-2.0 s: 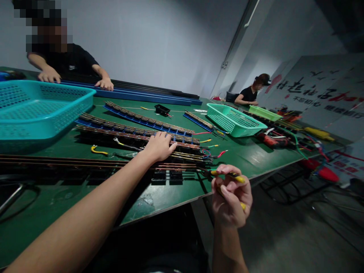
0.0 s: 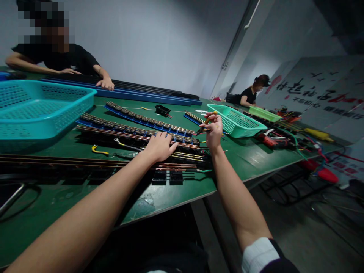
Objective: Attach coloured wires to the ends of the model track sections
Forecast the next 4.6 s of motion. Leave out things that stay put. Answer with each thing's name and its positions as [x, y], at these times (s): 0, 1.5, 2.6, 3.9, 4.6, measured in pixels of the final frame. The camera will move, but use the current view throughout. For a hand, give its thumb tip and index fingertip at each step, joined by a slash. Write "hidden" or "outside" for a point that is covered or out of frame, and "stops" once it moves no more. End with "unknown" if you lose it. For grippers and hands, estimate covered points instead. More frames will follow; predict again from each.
yellow-handled pliers: [206, 125] [206, 127] [197, 137] [200, 133] [213, 131]
right hand: [207, 126]/[211, 119] [204, 130]/[207, 124] [198, 144]/[200, 142] [197, 137]/[203, 136] [205, 137]/[211, 134]

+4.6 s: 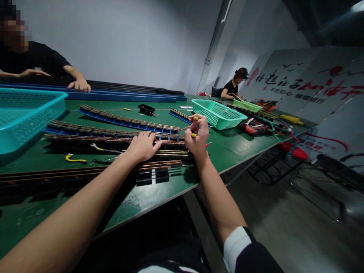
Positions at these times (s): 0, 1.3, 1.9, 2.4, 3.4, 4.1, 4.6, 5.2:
yellow-handled pliers: [193, 125] [212, 145] [193, 142] [198, 141] [181, 149] [201, 141] [199, 140] [204, 138]
right hand: [187, 131]/[191, 128] [209, 146]/[215, 147] [190, 147]/[192, 145] [193, 145]/[196, 142] [184, 157]/[181, 157] [197, 144]/[200, 142] [194, 141]/[198, 137] [198, 138]/[205, 129]

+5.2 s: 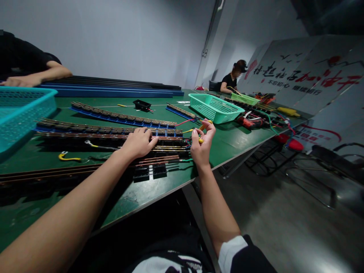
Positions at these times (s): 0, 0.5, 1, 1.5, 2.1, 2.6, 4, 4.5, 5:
yellow-handled pliers: [201, 132] [206, 138] [214, 147] [202, 151] [207, 151] [218, 161] [200, 183] [207, 177] [222, 156]
green wire with yellow ring terminal: [186, 160] [186, 160] [186, 160] [186, 160] [186, 160] [186, 160] [195, 154] [194, 159] [187, 160]
right hand: [194, 133]/[201, 123] [201, 143]/[209, 129] [208, 153]/[216, 145] [200, 158]/[201, 161] [203, 154]/[208, 156] [216, 168]/[228, 170] [198, 189]/[196, 200] [202, 184]/[203, 189] [221, 164]/[228, 159]

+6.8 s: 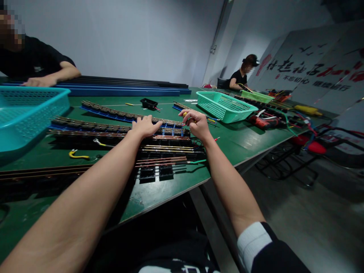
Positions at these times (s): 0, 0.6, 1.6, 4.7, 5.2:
yellow-handled pliers: [185, 117] [210, 113] [186, 131] [205, 129] [205, 129]
curved blue track section: [132, 117] [129, 118] [124, 121] [122, 123] [122, 123]
right hand: [189, 122]/[184, 124] [208, 116]/[208, 111] [192, 139]/[187, 142] [207, 134]/[209, 122] [205, 134]/[203, 119]

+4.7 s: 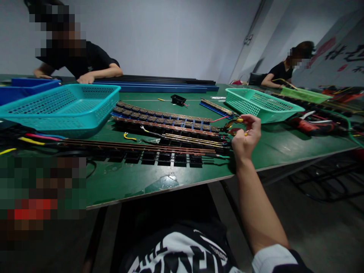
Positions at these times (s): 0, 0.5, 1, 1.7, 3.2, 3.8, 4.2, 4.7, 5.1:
yellow-handled pliers: [236, 125] [237, 125] [242, 123] [240, 135] [233, 140] [240, 143] [235, 143] [242, 155] [250, 163]
right hand: [237, 131]/[242, 118] [236, 131]/[236, 115] [241, 129]/[250, 112] [239, 140]/[248, 125] [235, 138]/[229, 136] [260, 139]/[248, 139] [225, 144]/[234, 136] [246, 160]/[249, 153] [261, 169]/[262, 160]

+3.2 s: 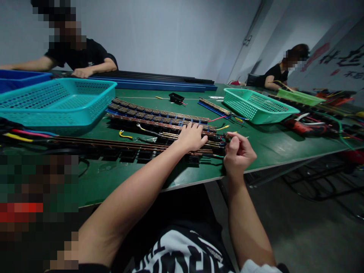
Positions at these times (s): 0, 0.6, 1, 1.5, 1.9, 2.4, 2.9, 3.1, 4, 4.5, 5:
yellow-handled pliers: [230, 140] [237, 143] [233, 144] [240, 156] [247, 164] [245, 163] [254, 161] [246, 152] [231, 152] [239, 154] [259, 174]
right hand: [233, 138]/[227, 136] [258, 139]/[246, 140] [222, 144]/[232, 136] [244, 161]/[246, 153] [259, 170]/[260, 160] [258, 172]/[257, 161] [276, 174]/[271, 158] [255, 155]/[248, 148] [226, 155]/[224, 157] [252, 152]/[243, 154] [300, 200]/[286, 179]

